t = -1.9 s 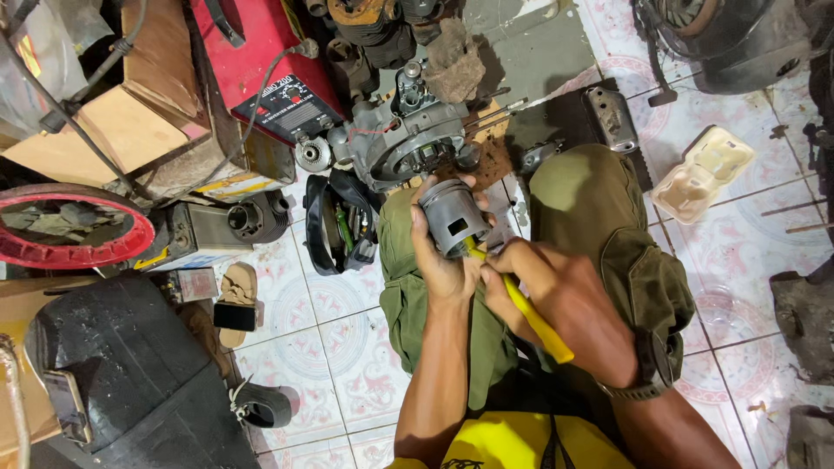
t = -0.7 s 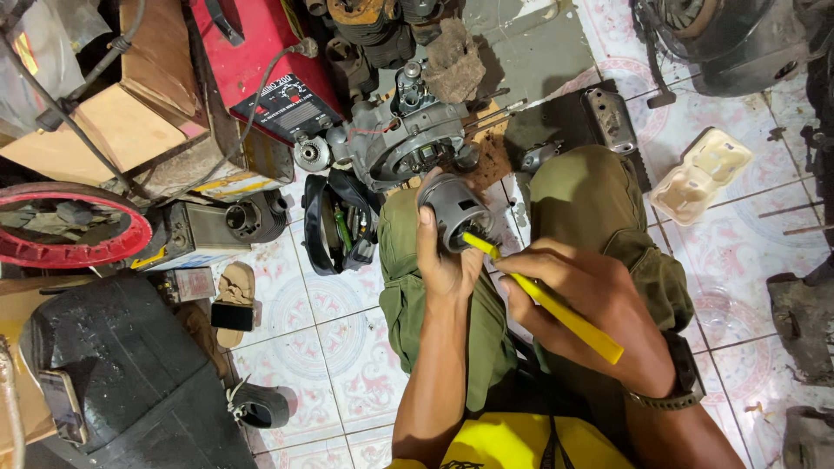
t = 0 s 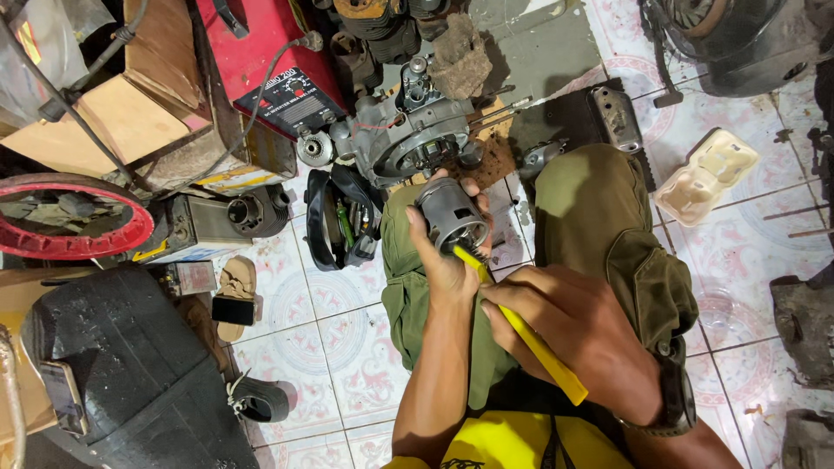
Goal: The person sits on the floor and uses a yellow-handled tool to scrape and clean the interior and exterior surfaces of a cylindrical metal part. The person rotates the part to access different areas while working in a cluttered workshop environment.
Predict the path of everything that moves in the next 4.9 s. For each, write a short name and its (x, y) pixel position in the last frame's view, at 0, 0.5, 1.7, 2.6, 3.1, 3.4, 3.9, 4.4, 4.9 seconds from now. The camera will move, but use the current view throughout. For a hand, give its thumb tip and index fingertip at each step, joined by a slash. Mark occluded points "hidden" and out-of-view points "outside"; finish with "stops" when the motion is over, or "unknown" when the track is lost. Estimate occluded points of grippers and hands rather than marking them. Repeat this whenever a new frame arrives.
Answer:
gray metal piston: (452, 215) (466, 219) (471, 219) (460, 209) (457, 212) (467, 218) (479, 225) (456, 222) (468, 220)
yellow toothbrush: (519, 324) (520, 303) (554, 300) (600, 284) (589, 277) (547, 283) (549, 297) (599, 312) (537, 291)
left hand: (409, 211)/(445, 174) (429, 213)/(455, 179) (433, 206)/(467, 181) (423, 204)/(459, 177) (417, 213)/(450, 175) (420, 224)/(469, 172) (434, 206)/(488, 183) (408, 205)/(469, 176) (416, 207)/(477, 175)
right hand: (489, 313)/(486, 296) (479, 280)/(483, 269) (517, 283)/(529, 285) (561, 258)/(573, 246) (549, 261)/(551, 248) (498, 269)/(499, 251) (505, 272)/(504, 259) (556, 285)/(554, 277) (494, 271)/(499, 255)

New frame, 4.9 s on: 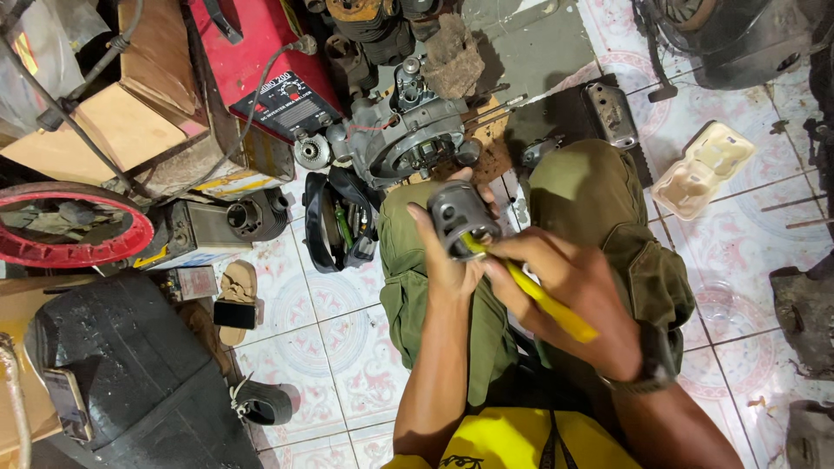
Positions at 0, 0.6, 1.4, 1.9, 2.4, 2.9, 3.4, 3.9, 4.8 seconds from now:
yellow toothbrush: (529, 287) (530, 284) (523, 297) (525, 302) (526, 305) (527, 300) (525, 295) (525, 295) (532, 300)
right hand: (486, 268)/(491, 252) (493, 262)/(504, 263) (484, 269)/(497, 279) (485, 276)/(501, 282) (490, 279)/(508, 283) (492, 275)/(506, 276) (488, 269)/(496, 267) (485, 273)/(495, 272) (493, 274)/(509, 274)

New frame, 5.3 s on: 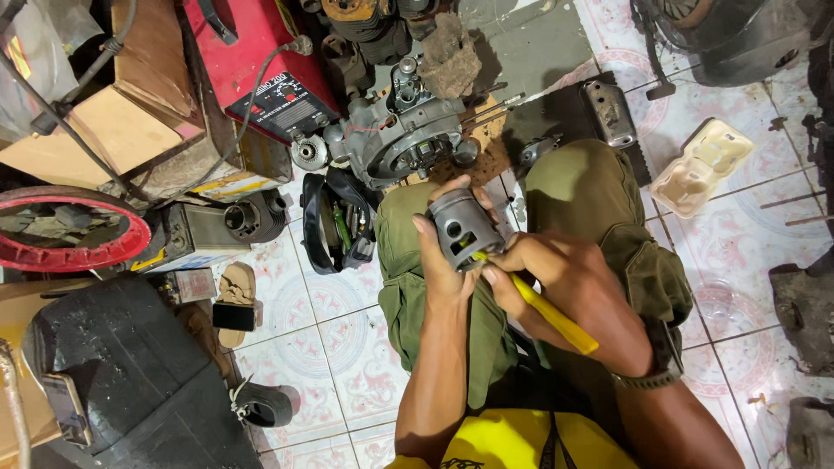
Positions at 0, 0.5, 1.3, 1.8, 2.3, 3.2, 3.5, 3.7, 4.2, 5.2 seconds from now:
gray metal piston: (464, 228) (464, 226) (463, 226) (461, 224) (441, 221) (456, 203) (461, 202) (468, 204) (470, 210) (464, 201)
yellow toothbrush: (532, 298) (535, 303) (536, 305) (538, 305) (603, 308) (620, 256) (604, 229) (566, 202) (516, 162) (510, 191)
left hand: (416, 217)/(467, 183) (416, 216)/(468, 182) (414, 214)/(468, 181) (414, 212)/(466, 179) (392, 211)/(447, 173) (417, 208)/(446, 175) (428, 212)/(454, 169) (446, 223)/(450, 179) (463, 238)/(448, 193) (456, 222)/(450, 186)
right hand: (490, 271)/(499, 274) (497, 278)/(509, 281) (496, 281)/(510, 284) (504, 285)/(516, 285) (564, 281)/(572, 279) (581, 243)/(574, 219) (563, 235)/(557, 213) (523, 219)/(538, 185) (493, 194)/(499, 173) (496, 187)/(488, 192)

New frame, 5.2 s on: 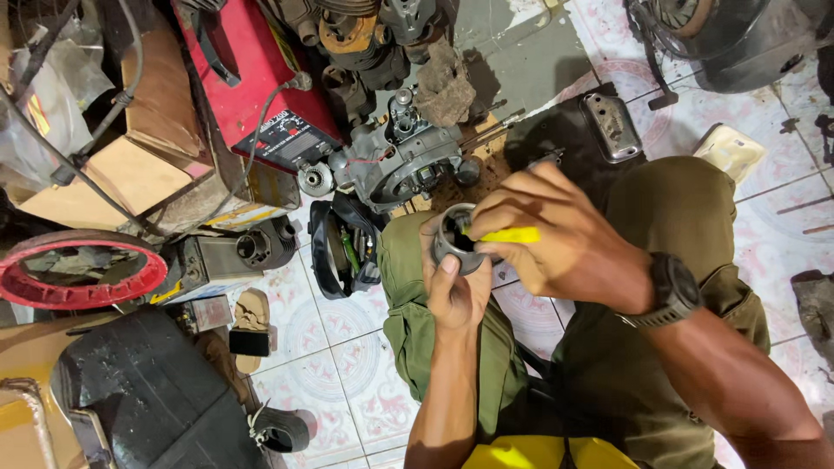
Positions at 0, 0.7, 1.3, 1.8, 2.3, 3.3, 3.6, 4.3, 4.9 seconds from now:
yellow toothbrush: (500, 236) (503, 236) (487, 238) (488, 240) (490, 240) (498, 255) (491, 257) (503, 255) (507, 254)
left hand: (452, 260)/(445, 223) (451, 265)/(444, 224) (419, 243)/(445, 224) (420, 243)/(444, 224) (418, 244)/(442, 225) (410, 242)/(436, 221) (415, 246)/(445, 226) (411, 251)/(435, 228) (414, 254)/(430, 231)
right hand: (487, 233)/(480, 237) (481, 238)/(474, 238) (470, 244)/(467, 238) (470, 247)/(465, 239) (469, 246)/(466, 241) (494, 246)/(470, 249) (479, 255)/(464, 253) (480, 248)/(467, 249) (482, 255)/(472, 244)

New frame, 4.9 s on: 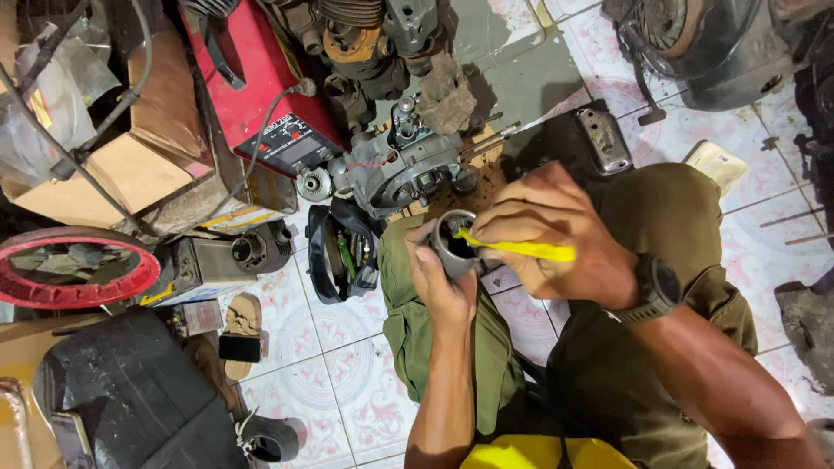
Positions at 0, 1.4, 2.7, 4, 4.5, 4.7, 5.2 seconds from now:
gray metal piston: (456, 242) (443, 247) (442, 255) (444, 250) stops
yellow toothbrush: (515, 246) (512, 263) (493, 280) (497, 287) (499, 285) (484, 274) (486, 269)
left hand: (420, 252)/(435, 231) (428, 261)/(423, 241) (417, 264)/(422, 243) (415, 257)/(423, 238) (411, 257)/(422, 238) (415, 253)/(428, 232) (414, 245)/(434, 227)
right hand: (490, 247)/(481, 237) (482, 264)/(474, 250) (471, 274)/(458, 260) (475, 278)/(464, 266) (491, 284)/(463, 264) (488, 252)/(458, 258) (494, 244)/(461, 261)

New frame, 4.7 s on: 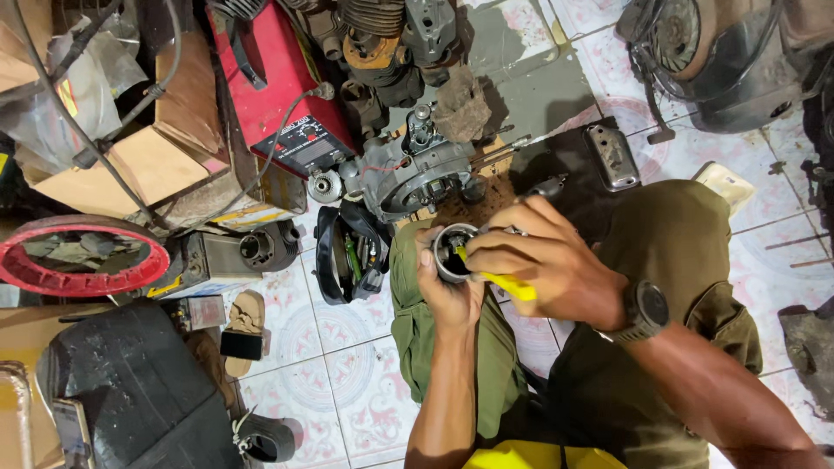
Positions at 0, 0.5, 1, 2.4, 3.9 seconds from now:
yellow toothbrush: (498, 278) (500, 273) (514, 262) (500, 272) (520, 269)
right hand: (502, 257)/(473, 261) (509, 249)/(476, 263) (505, 254)/(485, 257) (484, 260)/(477, 268) (513, 253)/(495, 269)

